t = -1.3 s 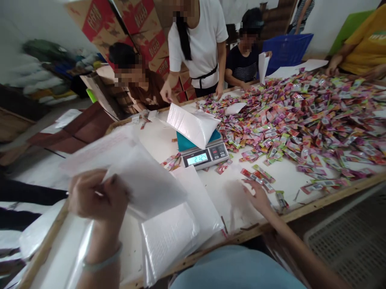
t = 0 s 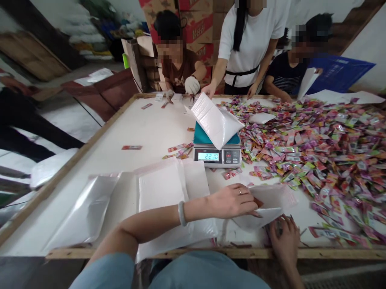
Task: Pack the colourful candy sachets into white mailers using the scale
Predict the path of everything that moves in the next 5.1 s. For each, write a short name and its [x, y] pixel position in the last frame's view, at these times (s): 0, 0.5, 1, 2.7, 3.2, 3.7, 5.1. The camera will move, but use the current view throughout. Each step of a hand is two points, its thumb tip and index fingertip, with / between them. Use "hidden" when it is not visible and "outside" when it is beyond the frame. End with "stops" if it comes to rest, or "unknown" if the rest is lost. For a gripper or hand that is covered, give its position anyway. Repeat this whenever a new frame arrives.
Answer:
white bubble mailer: [267, 206] [267, 208] [268, 208] [216, 124] [212, 129] [214, 128] hidden
small bunch of red and orange candy sachets: hidden hidden hidden [259, 194] [259, 194] [259, 194] [247, 166]
left hand: [261, 217]/[253, 207] [259, 220]/[253, 209] [258, 223]/[253, 211] [216, 124]/[215, 126] [187, 127]/[189, 124] [199, 136]/[193, 124] unknown
right hand: [272, 223]/[275, 218] [272, 224]/[277, 220] [273, 224]/[277, 220] [270, 218]/[274, 211] [254, 193]/[272, 184] [248, 187]/[270, 179] [247, 173]/[251, 177]

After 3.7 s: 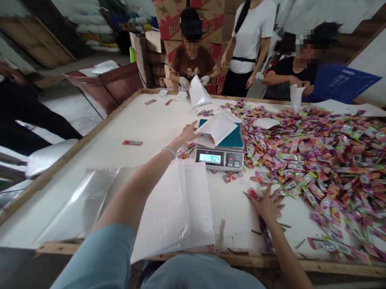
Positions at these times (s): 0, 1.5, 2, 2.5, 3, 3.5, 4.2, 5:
white bubble mailer: [217, 129] hidden [230, 195] [236, 200] [232, 115] [222, 134] [218, 132] [218, 132]
small bunch of red and orange candy sachets: [256, 195] [252, 171] hidden hidden hidden hidden hidden hidden
right hand: [247, 192]/[270, 185] [251, 178]/[254, 182] unknown

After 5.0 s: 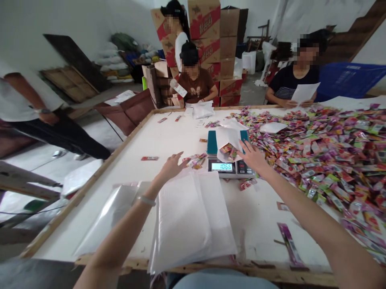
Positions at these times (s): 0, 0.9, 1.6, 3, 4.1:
stack of white bubble mailers: [192, 218] [190, 221] [193, 227] stops
few orange and green candy sachets: hidden hidden [234, 152] [304, 195] [255, 170]
left hand: [189, 162]/[184, 154] [183, 194]/[161, 176] [222, 154]/[216, 139] [210, 176]/[214, 174] [228, 172]/[224, 163]
right hand: [245, 155]/[236, 151] [210, 202]/[213, 188] [243, 156]/[239, 153] [305, 200]/[303, 196] [259, 173]/[256, 167]

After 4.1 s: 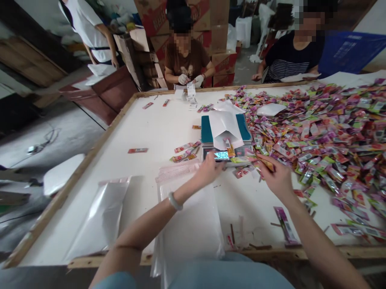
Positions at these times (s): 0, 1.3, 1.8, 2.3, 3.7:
white bubble mailer: [225, 128] [277, 173] [316, 150] [176, 194] [238, 161]
handful of mixed colourful candy sachets: hidden hidden [277, 198] [277, 198] [269, 202]
left hand: [224, 163]/[220, 153] [276, 163]/[267, 150] [298, 140]/[286, 124] [177, 179]/[183, 164] [224, 139]/[222, 145]
right hand: [258, 163]/[255, 156] [291, 179]/[282, 172] [375, 164]/[318, 134] [255, 196]/[257, 184] [250, 210]/[251, 206]

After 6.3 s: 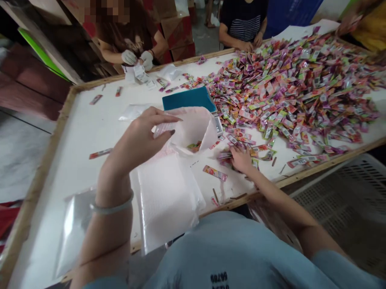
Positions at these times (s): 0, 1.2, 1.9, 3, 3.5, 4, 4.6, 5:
white bubble mailer: [190, 131] [198, 137] [199, 138] [202, 135] [201, 141] [197, 133] stops
handful of pink and purple candy sachets: hidden [238, 149] hidden hidden [200, 127] [194, 126] hidden hidden
left hand: [170, 133]/[182, 122] [182, 140]/[192, 128] [181, 140]/[192, 129] [194, 148]/[198, 124] [191, 142]/[197, 131] [180, 135]/[184, 128] [185, 126]/[188, 129] [186, 128]/[189, 130]
right hand: [230, 156]/[227, 149] [234, 165]/[239, 153] unknown

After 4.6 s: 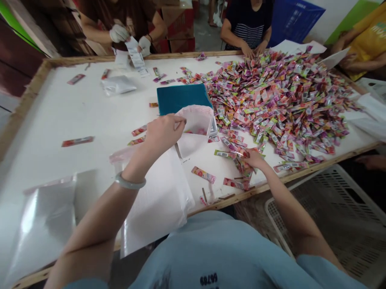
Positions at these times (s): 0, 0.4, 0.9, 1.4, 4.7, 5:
white bubble mailer: [195, 130] [195, 131] [195, 131] [195, 131] [190, 149] [200, 148]
handful of red and pink candy sachets: hidden hidden hidden [238, 142] [193, 133] hidden
left hand: [182, 122]/[185, 126] [183, 124]/[185, 127] [182, 123]/[186, 126] [180, 124]/[183, 126] [186, 139]/[195, 129] [188, 142]/[201, 129]
right hand: [243, 159]/[245, 156] [224, 159]/[225, 152] [225, 168]/[222, 160] [240, 149]/[241, 137] [194, 143]/[184, 128] [194, 145]/[192, 150]

